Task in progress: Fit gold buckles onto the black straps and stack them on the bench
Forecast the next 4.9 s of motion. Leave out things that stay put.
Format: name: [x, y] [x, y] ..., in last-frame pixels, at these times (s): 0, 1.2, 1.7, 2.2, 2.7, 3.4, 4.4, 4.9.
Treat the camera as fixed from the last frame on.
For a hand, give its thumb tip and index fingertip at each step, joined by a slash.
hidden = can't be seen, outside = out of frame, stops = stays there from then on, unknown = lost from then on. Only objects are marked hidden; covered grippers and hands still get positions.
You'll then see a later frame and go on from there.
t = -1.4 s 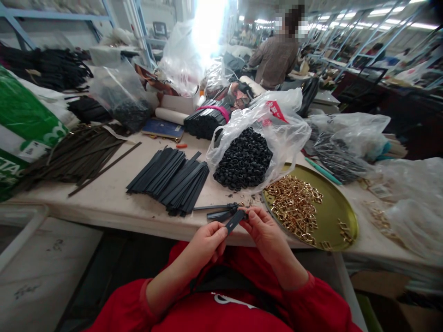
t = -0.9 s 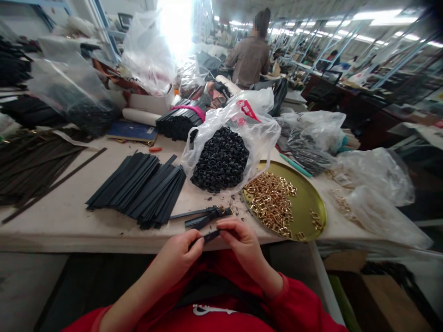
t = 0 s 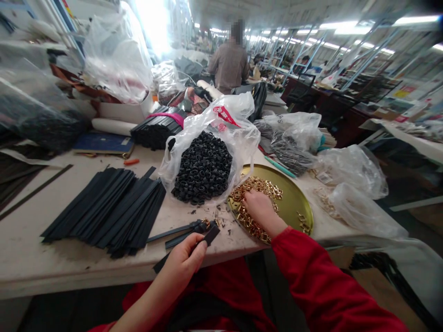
black strap: [206, 240] [181, 263] [200, 264] [206, 271] [208, 276] [190, 248] [197, 262] [204, 270]
gold buckle: hidden [203, 261] [195, 266] [198, 279] [200, 289] hidden hidden hidden
left hand: [205, 242]/[204, 250] [185, 273]/[189, 278] [199, 276]/[206, 275] [200, 283]/[200, 289] [204, 287]/[197, 299] [195, 252]/[195, 256] [202, 269]/[200, 271] unknown
right hand: [245, 199]/[247, 202] [204, 266]/[203, 251] [203, 267]/[202, 259] [207, 274]/[205, 280] [204, 284]/[206, 283] [210, 219]/[207, 220] [205, 266]/[200, 257] unknown

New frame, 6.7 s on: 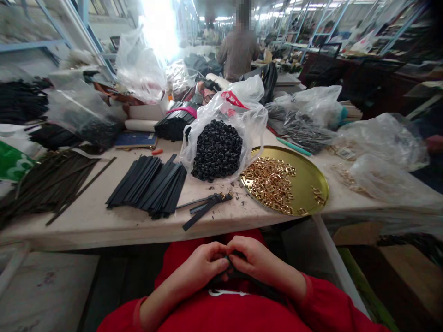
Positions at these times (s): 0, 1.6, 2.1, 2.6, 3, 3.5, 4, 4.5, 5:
black strap: hidden hidden hidden [159, 170] [212, 212] [209, 225] [204, 203] [208, 210] [220, 205]
small black keeper loop: hidden hidden hidden hidden hidden hidden hidden [221, 181] [229, 194]

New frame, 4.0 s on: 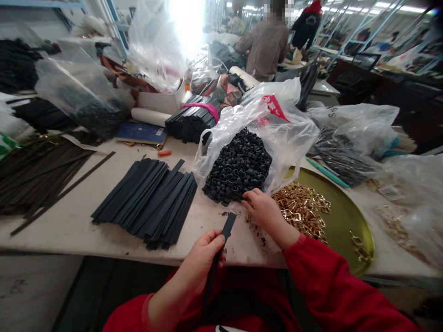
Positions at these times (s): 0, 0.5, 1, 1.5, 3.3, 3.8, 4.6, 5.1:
black strap: [221, 244] [226, 258] [246, 260] [254, 274] hidden hidden [253, 274] [247, 251]
small black keeper loop: hidden [245, 214] [261, 247] [261, 264] hidden hidden hidden hidden
left hand: [226, 238]/[229, 239] [232, 248]/[235, 243] [244, 266]/[243, 277] [253, 279]/[248, 295] unknown
right hand: [245, 202]/[244, 200] [243, 215]/[249, 219] [266, 249]/[263, 247] [264, 267]/[261, 256] [335, 207]/[334, 196] [302, 190]/[297, 182] [293, 212]/[287, 197] unknown

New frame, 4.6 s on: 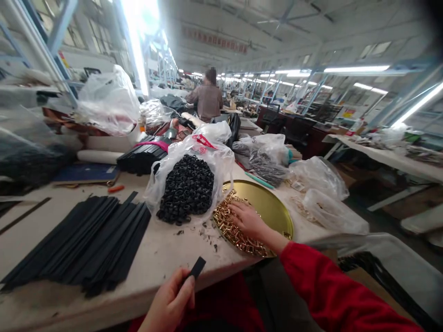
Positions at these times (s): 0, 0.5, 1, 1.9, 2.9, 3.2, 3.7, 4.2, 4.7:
black strap: [194, 273] [194, 258] [197, 270] [202, 249] [199, 277] [202, 273] [200, 274] [200, 275] [192, 265]
gold buckle: hidden hidden hidden [216, 245] [208, 262] [197, 281] [196, 285] [196, 285] [186, 271]
left hand: [199, 275]/[195, 287] [196, 260]/[195, 273] [198, 274]/[197, 289] [207, 253]/[206, 260] [200, 284]/[202, 294] [200, 285]/[198, 295] [198, 284]/[196, 292] [199, 282]/[194, 292] [191, 272]/[186, 275]

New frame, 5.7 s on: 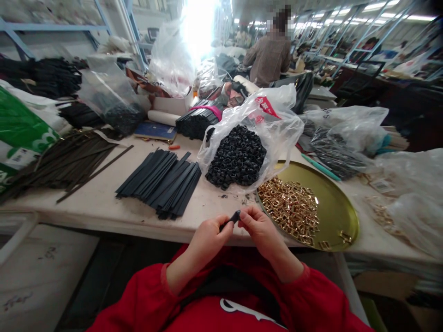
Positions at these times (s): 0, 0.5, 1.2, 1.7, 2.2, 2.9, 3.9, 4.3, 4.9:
black strap: [231, 220] [240, 232] [235, 231] [239, 241] [246, 251] [234, 242] [216, 208] stops
gold buckle: [233, 230] [234, 233] hidden hidden hidden hidden [242, 207] hidden hidden
black strap: hidden hidden hidden hidden hidden hidden hidden [216, 227] [208, 220]
small black keeper loop: [237, 215] [240, 229] hidden hidden hidden hidden hidden hidden hidden
left hand: [232, 223]/[233, 232] [236, 236]/[237, 227] [236, 234]/[234, 234] [236, 246]/[235, 242] [237, 258]/[240, 252] [235, 249]/[234, 246] [189, 198]/[187, 197] [206, 237]/[207, 228] [213, 213]/[217, 208]
right hand: [241, 213]/[243, 219] [244, 227]/[243, 227] [239, 229]/[243, 238] [237, 240]/[241, 239] [242, 254]/[243, 258] [238, 242]/[237, 244] [234, 208]/[235, 203] [230, 203]/[227, 203] [225, 188]/[226, 188]

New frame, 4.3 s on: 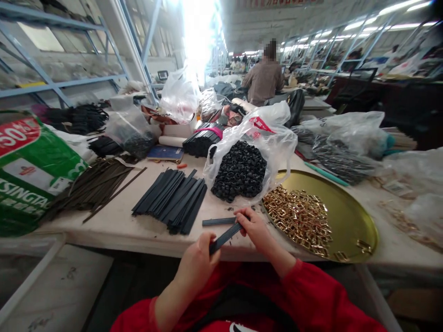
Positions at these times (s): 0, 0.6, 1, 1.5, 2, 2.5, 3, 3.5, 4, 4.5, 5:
black strap: [224, 238] [216, 232] [230, 208] [241, 233] [240, 224] [243, 216] [236, 221] [235, 226] [234, 227] [242, 231] [242, 231]
gold buckle: hidden hidden hidden hidden hidden [265, 204] [244, 228] [245, 233] [243, 235] [240, 231] [238, 236]
small black keeper loop: hidden [231, 200] [240, 199] [246, 231] hidden hidden hidden hidden hidden hidden hidden
left hand: [215, 248]/[215, 240] [221, 225]/[224, 220] [226, 214]/[228, 221] [241, 238]/[246, 242] [239, 230]/[243, 235] [241, 219]/[241, 230] [241, 227]/[240, 231] [241, 235]/[241, 236] [240, 235]/[242, 235] [239, 237]/[241, 247] [241, 236]/[237, 244]
right hand: [235, 214]/[233, 214] [231, 200]/[232, 200] [242, 198]/[240, 196] [243, 234]/[241, 230] [267, 211]/[267, 211] [266, 204]/[270, 208] [245, 229]/[247, 228] [247, 235]/[242, 235] [243, 242]/[239, 231] [245, 229]/[245, 227] [243, 228]/[243, 237]

